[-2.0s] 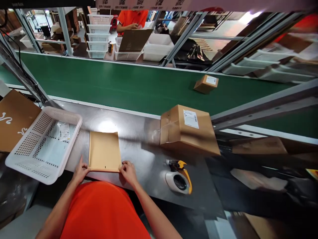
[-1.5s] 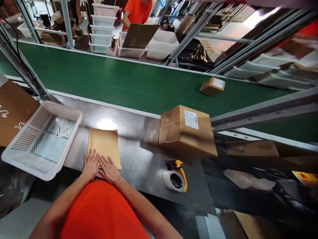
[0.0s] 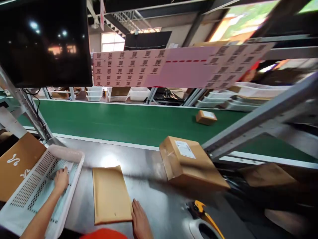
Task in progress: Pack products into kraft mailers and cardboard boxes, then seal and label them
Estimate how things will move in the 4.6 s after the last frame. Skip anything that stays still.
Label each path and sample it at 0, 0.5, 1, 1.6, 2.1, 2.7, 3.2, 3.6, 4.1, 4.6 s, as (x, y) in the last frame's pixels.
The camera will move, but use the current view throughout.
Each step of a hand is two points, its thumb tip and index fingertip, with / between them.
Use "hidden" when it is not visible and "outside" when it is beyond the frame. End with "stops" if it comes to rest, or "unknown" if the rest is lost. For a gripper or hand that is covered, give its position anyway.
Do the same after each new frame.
white shipping label: (67, 169) (114, 229) (115, 237) outside outside outside outside outside outside (110, 209)
left hand: (66, 175)/(66, 170) (113, 217)/(118, 221) (111, 213)/(110, 213) (115, 227)/(118, 230) (117, 228)/(118, 236) (121, 237)/(117, 235) (103, 231)/(98, 238) (110, 210)/(117, 236) (103, 235)/(101, 233) outside
right hand: (131, 212)/(128, 203) (118, 199)/(111, 204) (114, 218)/(111, 207) (119, 228)/(114, 227) (120, 232)/(114, 229) (122, 236)/(119, 238) (137, 235)/(136, 237) outside outside (113, 198)/(116, 195)

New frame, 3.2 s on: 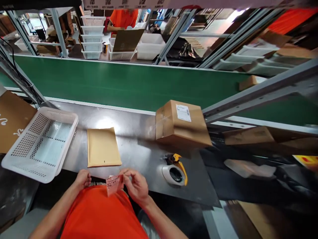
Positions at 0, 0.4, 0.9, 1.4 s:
white shipping label: (115, 184) (109, 188) (110, 179) (103, 158)
left hand: (96, 171)/(92, 175) (101, 160)/(107, 175) (96, 174)/(95, 172) (88, 181)/(90, 181)
right hand: (123, 174)/(122, 176) (111, 179)/(111, 181) (121, 180)/(120, 183) (106, 151)/(109, 149)

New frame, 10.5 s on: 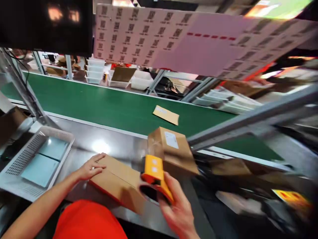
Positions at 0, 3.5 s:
yellow tape dispenser: (155, 181) outside
left hand: (102, 170)/(107, 167) (105, 158)/(99, 166)
right hand: (154, 192)/(150, 175) outside

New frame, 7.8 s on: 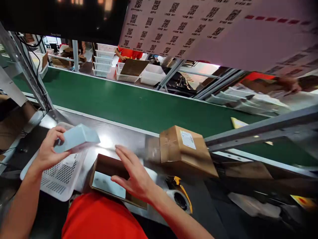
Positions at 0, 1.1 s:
light blue product box: (77, 139) (106, 169)
small printed paper label: (71, 160) (75, 147)
left hand: (71, 150)/(64, 143) (79, 148)/(77, 145)
right hand: (112, 177)/(111, 153) (110, 178)/(104, 174)

